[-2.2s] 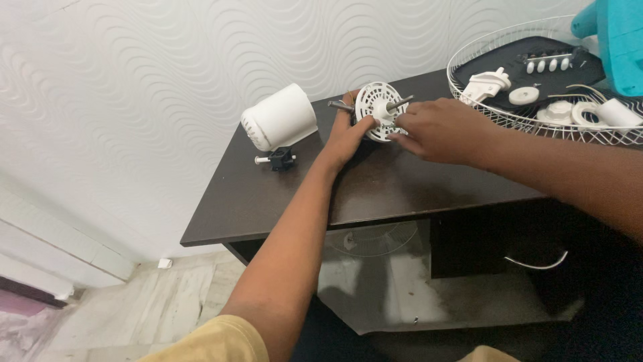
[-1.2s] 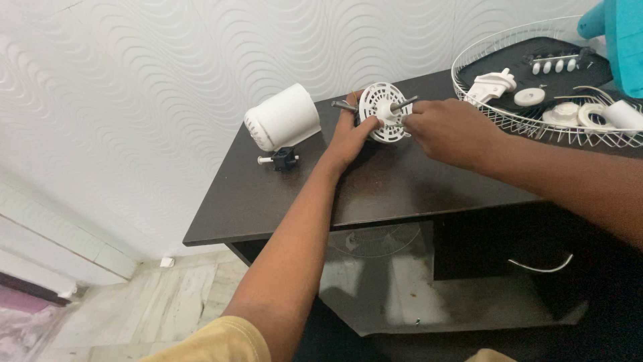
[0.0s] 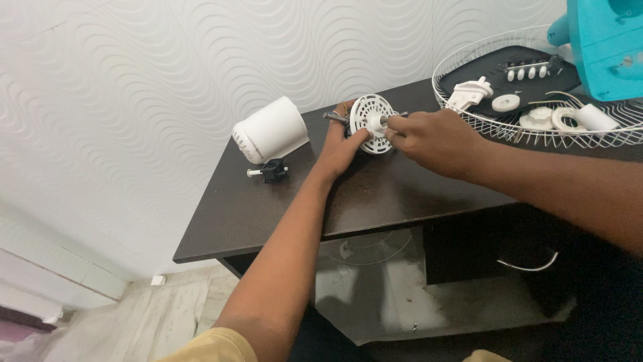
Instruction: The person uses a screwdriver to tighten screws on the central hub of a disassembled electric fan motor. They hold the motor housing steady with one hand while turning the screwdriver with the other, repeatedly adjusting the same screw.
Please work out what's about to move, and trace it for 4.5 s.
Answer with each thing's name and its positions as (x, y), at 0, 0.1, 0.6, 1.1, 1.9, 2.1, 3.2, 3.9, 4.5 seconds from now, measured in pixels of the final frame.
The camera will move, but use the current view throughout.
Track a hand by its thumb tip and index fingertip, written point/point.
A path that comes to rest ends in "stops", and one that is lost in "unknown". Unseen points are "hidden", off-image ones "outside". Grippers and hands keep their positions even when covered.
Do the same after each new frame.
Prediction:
fan motor with white vented cover: (370, 124) (369, 124) (370, 124) (371, 123) (354, 110) (357, 112) (364, 118) (386, 110) (395, 105)
small green screwdriver: hidden hidden hidden hidden (431, 118) (422, 126) (410, 108) (420, 110) (430, 109)
left hand: (368, 134)/(359, 103) (368, 132)/(359, 102) (367, 133)/(359, 103) (367, 131)/(358, 102) (337, 117)/(351, 105) (341, 117)/(351, 105) (351, 124)/(349, 101) (376, 95)/(382, 102) (393, 90)/(400, 102)
right hand: (405, 143)/(390, 129) (406, 141)/(390, 129) (394, 143)/(397, 141) (407, 149)/(391, 137) (424, 119)/(424, 124) (418, 124)/(419, 125) (400, 112)/(405, 111) (409, 117)/(418, 117) (423, 104)/(426, 117)

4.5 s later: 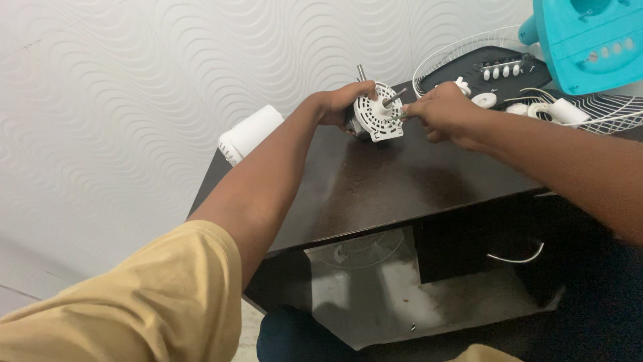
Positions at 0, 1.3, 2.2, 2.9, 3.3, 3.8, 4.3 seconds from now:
right hand: (401, 109)/(405, 121) (395, 125)/(400, 122) (413, 121)/(402, 113) (394, 122)/(394, 117) (397, 123)/(393, 118) stops

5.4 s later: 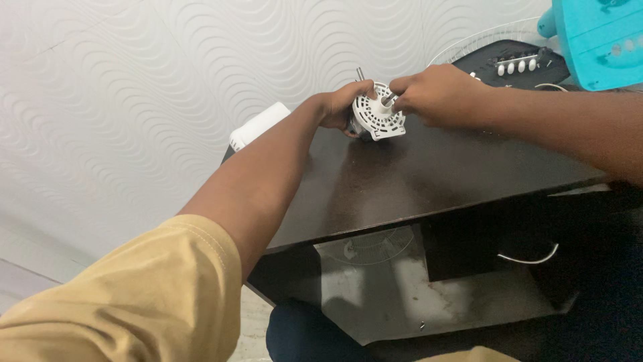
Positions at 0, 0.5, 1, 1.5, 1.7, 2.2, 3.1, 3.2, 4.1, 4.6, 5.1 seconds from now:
right hand: (412, 113)/(396, 110) (406, 115)/(406, 112) (401, 115)/(420, 114) (411, 111)/(396, 109) (403, 113)/(415, 110) (412, 104)/(396, 106) (402, 112)/(419, 114) (399, 112)/(403, 105) (414, 112)/(398, 104) stops

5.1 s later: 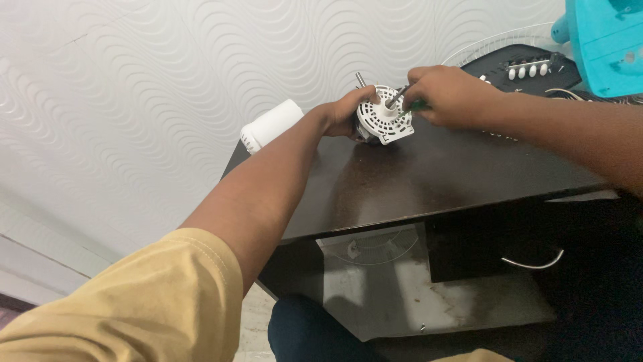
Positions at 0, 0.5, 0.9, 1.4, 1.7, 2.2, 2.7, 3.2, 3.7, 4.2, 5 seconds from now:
fan motor with white vented cover: (383, 115) (384, 116) (384, 115) (385, 115) (385, 116) (385, 116) (386, 118) (386, 119) (383, 121) (375, 120) (379, 128)
small green screwdriver: (416, 107) (416, 109) (413, 110) (414, 110) (414, 111) (419, 110) (408, 126) (405, 120) (420, 128) (413, 131) (412, 134)
left hand: (379, 100)/(391, 113) (379, 101)/(391, 112) (381, 100)/(391, 114) (380, 101)/(390, 112) (381, 100)/(391, 115) (381, 101)/(392, 112) (381, 104)/(390, 117) (384, 104)/(394, 118) (378, 107)/(381, 110) (377, 106)/(378, 117) (382, 112)/(382, 127)
right hand: (413, 115)/(405, 109) (414, 117)/(408, 110) (412, 114)/(414, 105) (410, 114)/(416, 108) (417, 119)/(409, 111) (420, 118)/(415, 103) (396, 135)/(406, 125) (402, 130)/(409, 121) (419, 140)/(424, 130) (414, 131)/(414, 132) (394, 143)/(399, 136)

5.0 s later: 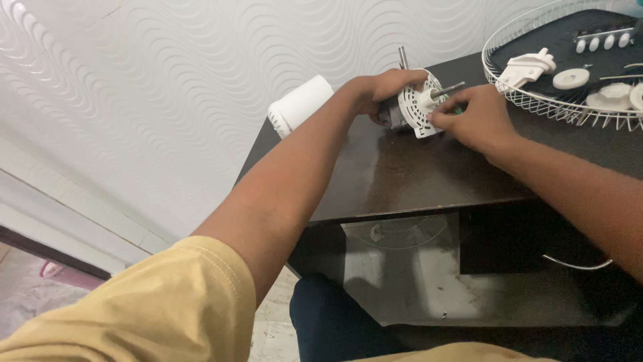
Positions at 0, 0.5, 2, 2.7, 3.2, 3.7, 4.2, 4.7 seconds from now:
fan motor with white vented cover: (417, 104) (417, 104) (384, 91) stops
small green screwdriver: (455, 111) (449, 108) (464, 112) (487, 119) (496, 118) (482, 116) (470, 123) (466, 98)
left hand: (421, 86)/(420, 102) (425, 85)/(422, 98) (380, 87)/(368, 76) stops
right hand: (433, 121)/(439, 113) (430, 114)/(442, 119) (467, 139)/(463, 130) (508, 148)/(500, 141) (496, 154)/(500, 145) (499, 146)/(488, 136) (489, 151)/(477, 142) (475, 126)/(473, 120)

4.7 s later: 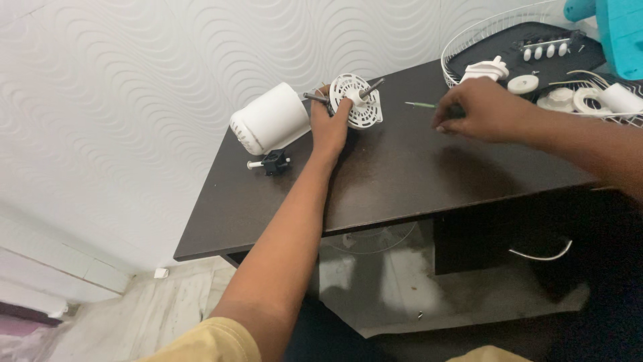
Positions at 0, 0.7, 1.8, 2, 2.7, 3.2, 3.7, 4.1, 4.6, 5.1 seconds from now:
fan motor with white vented cover: (353, 102) (351, 101) (363, 102) (369, 105) stops
small green screwdriver: (431, 106) (416, 99) (412, 120) stops
left hand: (348, 100)/(335, 88) (345, 100)/(333, 88) (354, 102)/(347, 86) (362, 108)/(354, 87) stops
right hand: (441, 132)/(439, 126) (437, 105)/(432, 104) (405, 124)/(401, 116) (407, 118)/(402, 115) (406, 118)/(402, 116) (408, 119)/(406, 118) (408, 126)/(402, 118) (408, 124)/(405, 116) (404, 124)/(401, 114) (411, 126)/(398, 115)

